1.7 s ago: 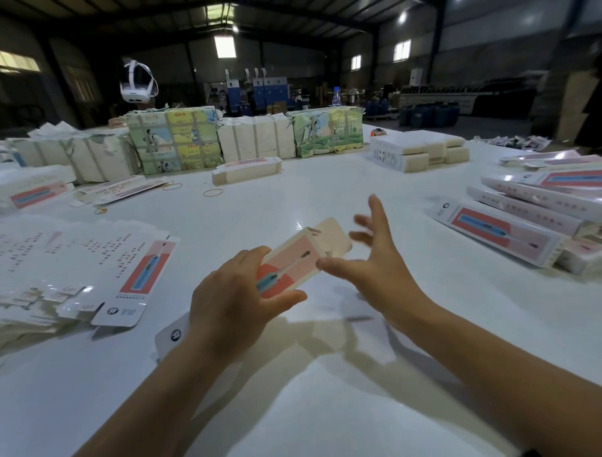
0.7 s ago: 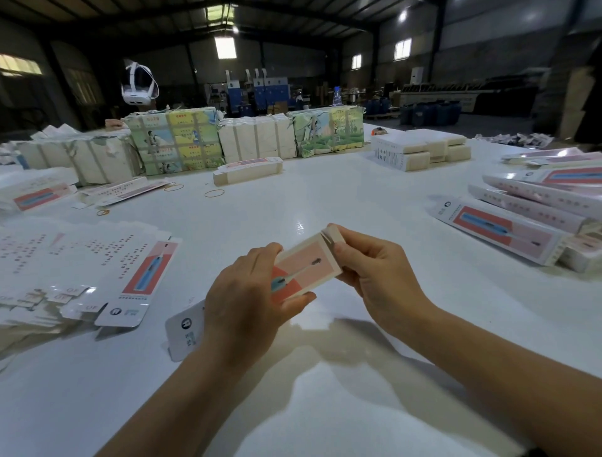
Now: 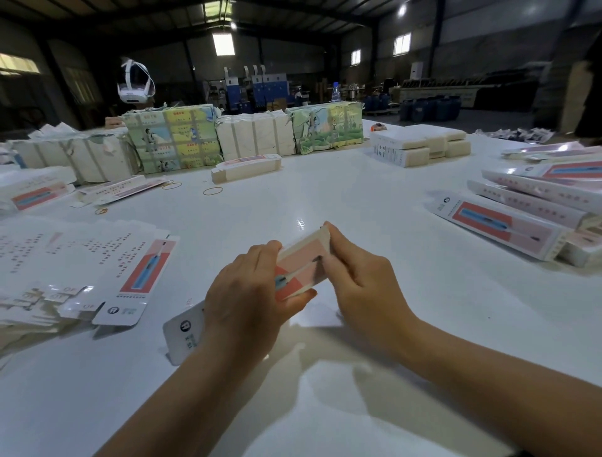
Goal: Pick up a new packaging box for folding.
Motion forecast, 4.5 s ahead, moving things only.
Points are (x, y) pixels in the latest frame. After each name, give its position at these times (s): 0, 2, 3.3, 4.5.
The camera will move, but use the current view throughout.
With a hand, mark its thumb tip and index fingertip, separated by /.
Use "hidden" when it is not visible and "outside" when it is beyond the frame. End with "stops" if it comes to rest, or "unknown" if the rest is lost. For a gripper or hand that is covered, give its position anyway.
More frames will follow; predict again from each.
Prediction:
white and pink toothbrush box: (277, 283) outside hidden (537, 168)
white and pink toothbrush box: (137, 272) hidden (116, 269) (263, 295)
left hand: (312, 296)/(273, 256) (292, 302)/(280, 291) (132, 282)/(82, 263) (280, 283)/(265, 261)
right hand: (328, 251)/(308, 230) (498, 142)/(484, 129) (310, 274)/(299, 267) (324, 259)/(317, 259)

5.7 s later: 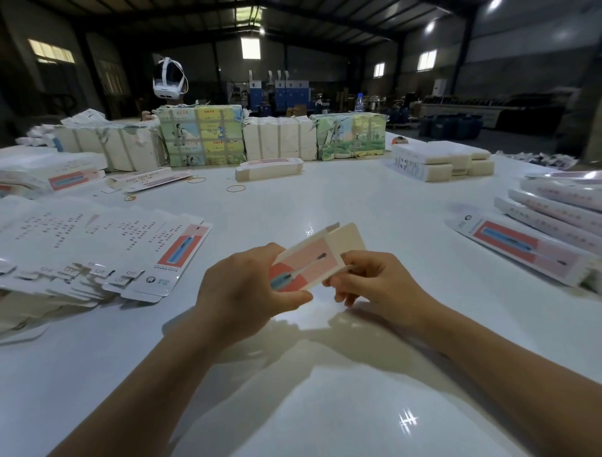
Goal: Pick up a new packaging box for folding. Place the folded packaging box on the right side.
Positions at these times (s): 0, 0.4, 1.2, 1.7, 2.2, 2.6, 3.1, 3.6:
white and pink toothbrush box: (275, 280) (268, 271) (278, 278) (281, 281) (283, 284) (279, 283) (280, 282) (287, 283)
left hand: (312, 295)/(289, 256) (308, 288)/(289, 240) (316, 296)/(291, 246) (322, 295)/(294, 247) (322, 298)/(301, 249) (315, 292)/(291, 243) (317, 299)/(292, 252) (316, 308)/(289, 262)
right hand: (328, 284)/(322, 280) (340, 253)/(345, 219) (336, 257)/(346, 209) (334, 250)/(330, 228) (335, 262)/(327, 255) (335, 247)/(320, 237) (346, 247)/(323, 247) (339, 259)/(327, 243)

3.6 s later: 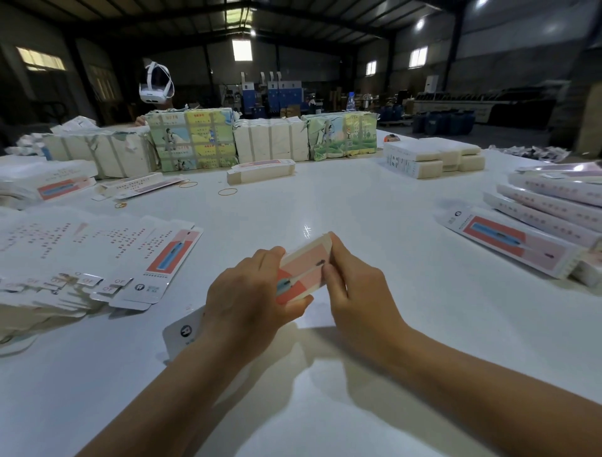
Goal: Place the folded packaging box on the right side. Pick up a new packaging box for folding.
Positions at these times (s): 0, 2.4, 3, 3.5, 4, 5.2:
white and pink toothbrush box: (276, 285) outside hidden hidden hidden hidden
white and pink toothbrush box: (160, 261) (160, 261) (160, 261) (155, 257) (171, 241) (265, 280)
left hand: (306, 310)/(278, 265) (289, 307)/(282, 300) (292, 293)/(292, 281) (182, 266)/(127, 255) (155, 224)/(156, 216) (309, 286)/(266, 237)
right hand: (327, 261)/(314, 244) (559, 143)/(556, 120) (327, 279)/(323, 278) (326, 277)/(317, 273) (325, 277)/(315, 268) (326, 254)/(319, 246)

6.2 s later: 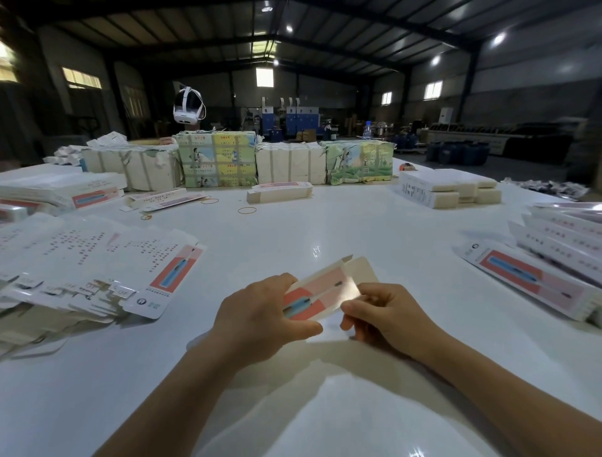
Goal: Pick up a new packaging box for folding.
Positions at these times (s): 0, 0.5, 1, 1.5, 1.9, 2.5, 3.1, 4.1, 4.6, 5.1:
white and pink toothbrush box: (287, 307) (289, 293) (295, 300) (299, 309) (298, 304) (305, 312) (300, 309) (307, 309) (310, 311) (304, 302)
left hand: (321, 321)/(302, 289) (324, 313)/(299, 271) (330, 319)/(304, 272) (334, 332)/(306, 281) (330, 323)/(304, 280) (342, 329)/(315, 273) (330, 335)/(300, 288) (335, 328)/(303, 286) (336, 339)/(301, 295) (337, 314)/(307, 272)
right hand: (340, 302)/(343, 318) (358, 277)/(367, 244) (354, 284)/(343, 272) (352, 286)/(344, 274) (347, 277)/(364, 236) (351, 287)/(342, 270) (356, 280)/(347, 265) (361, 281)/(345, 292) (357, 286)/(343, 274) (353, 283)/(337, 268)

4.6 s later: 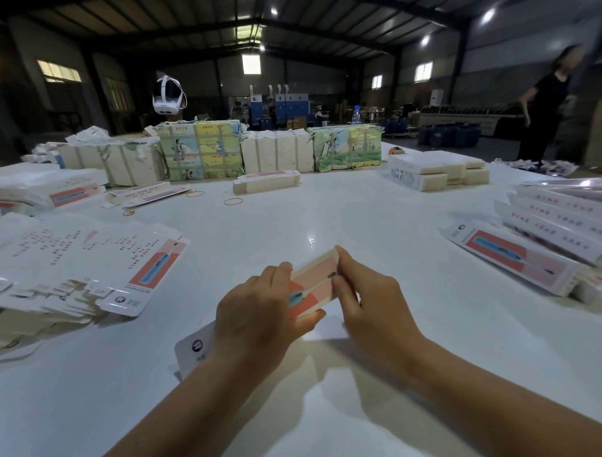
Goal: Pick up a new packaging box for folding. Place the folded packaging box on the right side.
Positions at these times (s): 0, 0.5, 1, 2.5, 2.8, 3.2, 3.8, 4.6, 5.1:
white and pink toothbrush box: (145, 270) (145, 270) (145, 270) (145, 270) (145, 270) (135, 267) (184, 251) (275, 298) (272, 300)
left hand: (319, 327)/(283, 285) (317, 302)/(287, 261) (317, 334)/(300, 285) (305, 308)/(302, 292) (279, 278)/(274, 273) (157, 277)/(103, 252) (171, 226)/(178, 222) (315, 316)/(285, 256) (313, 306)/(273, 256)
right hand: (338, 273)/(324, 261) (333, 270)/(317, 255) (310, 323)/(291, 269) (314, 295)/(311, 304) (310, 293)/(300, 289) (309, 291)/(299, 285) (311, 291)/(301, 283) (339, 253)/(336, 234) (320, 279)/(314, 272)

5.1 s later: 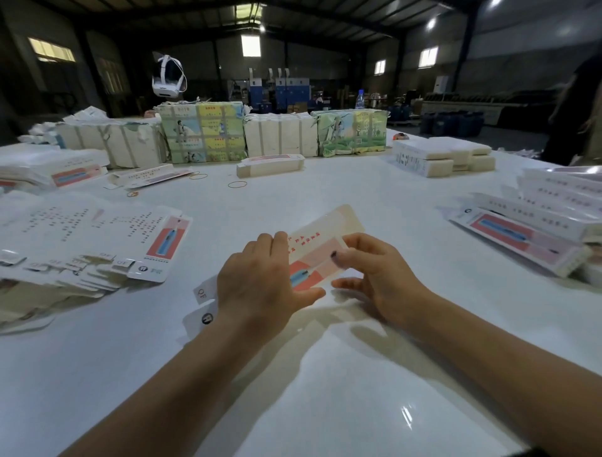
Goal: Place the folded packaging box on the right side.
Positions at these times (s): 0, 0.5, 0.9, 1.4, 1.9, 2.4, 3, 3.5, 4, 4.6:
white and pink toothbrush box: (285, 276) (276, 272) (267, 269) (273, 280) (280, 284) (283, 283) (272, 279) (277, 272) (279, 273) (277, 280)
left hand: (325, 284)/(284, 234) (314, 280)/(286, 247) (305, 270)/(276, 242) (314, 286)/(289, 246) (317, 290)/(292, 244) (325, 287)/(299, 248) (308, 279)/(289, 230) (310, 281)/(289, 234) (315, 276)/(288, 231) (320, 267)/(287, 235)
right hand: (332, 257)/(326, 250) (324, 275)/(318, 265) (350, 240)/(359, 226) (340, 253)/(344, 218) (338, 255)/(323, 253) (334, 257)/(333, 243) (335, 241)/(320, 230) (335, 250)/(331, 213) (341, 246)/(327, 215) (335, 258)/(330, 222)

